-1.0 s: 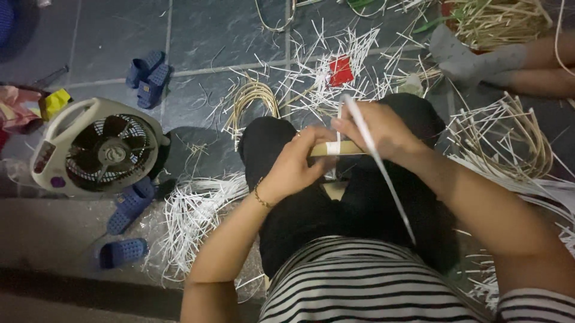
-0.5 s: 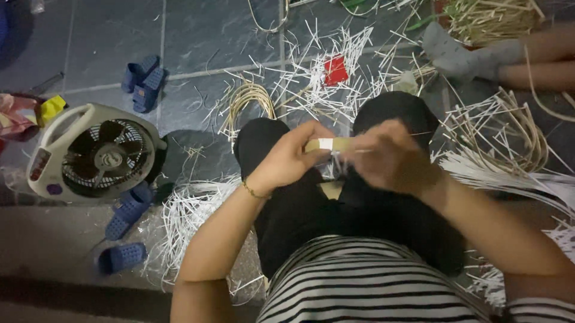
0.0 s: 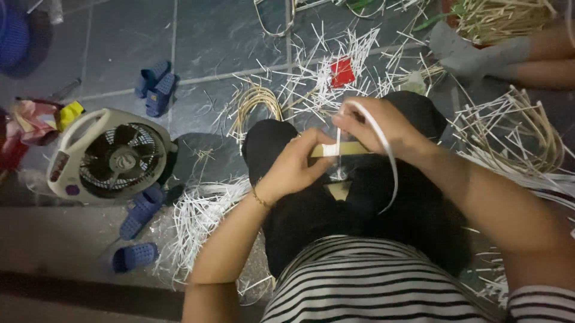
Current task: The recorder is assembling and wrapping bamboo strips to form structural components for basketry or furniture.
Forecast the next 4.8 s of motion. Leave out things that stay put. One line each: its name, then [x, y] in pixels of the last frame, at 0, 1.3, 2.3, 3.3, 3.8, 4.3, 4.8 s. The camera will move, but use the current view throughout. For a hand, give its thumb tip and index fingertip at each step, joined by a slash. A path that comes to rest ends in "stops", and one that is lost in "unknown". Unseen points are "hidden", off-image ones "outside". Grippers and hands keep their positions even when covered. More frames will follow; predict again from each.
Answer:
curved bamboo frame with white crossbars: [341, 149] [339, 141] [336, 138] [342, 144] [342, 140] [333, 142] [331, 142]
long white wrapping strip: [373, 121] [298, 142] [391, 160] [373, 146] [375, 84] [348, 129] [339, 104]
left hand: [332, 160]/[330, 145] [317, 153]/[308, 130] [325, 149]/[332, 134] [334, 154]/[342, 140] [342, 156]/[337, 134] [340, 149]/[323, 130] [344, 148]/[318, 134]
right hand: [336, 123]/[344, 128] [303, 115]/[312, 119] [354, 130]/[352, 133] [345, 174]/[346, 168] [348, 113]/[346, 109] [336, 128]/[326, 115] [326, 129]/[328, 119]

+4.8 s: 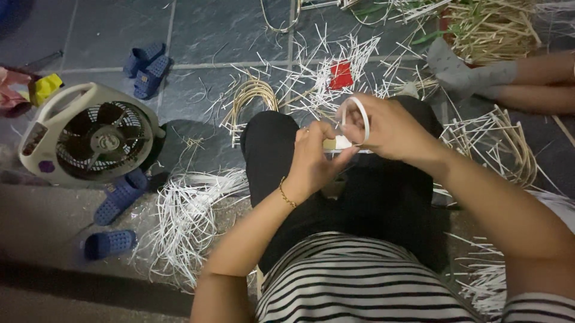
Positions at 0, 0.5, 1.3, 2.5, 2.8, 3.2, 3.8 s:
curved bamboo frame with white crossbars: [343, 144] [352, 140] [350, 137] [346, 137] [348, 133] [331, 126] [362, 125]
long white wrapping strip: [358, 106] [339, 111] [345, 190] [327, 150] [383, 150] [263, 49] [352, 107]
left hand: [355, 151]/[332, 134] [350, 138]/[329, 121] [341, 130]/[333, 120] [326, 150]/[332, 131] [322, 141]/[337, 119] [277, 112]/[278, 101] [313, 137]/[318, 132]
right hand: [342, 129]/[343, 120] [354, 132]/[355, 114] [341, 157]/[344, 148] [367, 165]/[366, 163] [365, 163]/[364, 158] [361, 144]/[354, 138] [385, 112]/[386, 109]

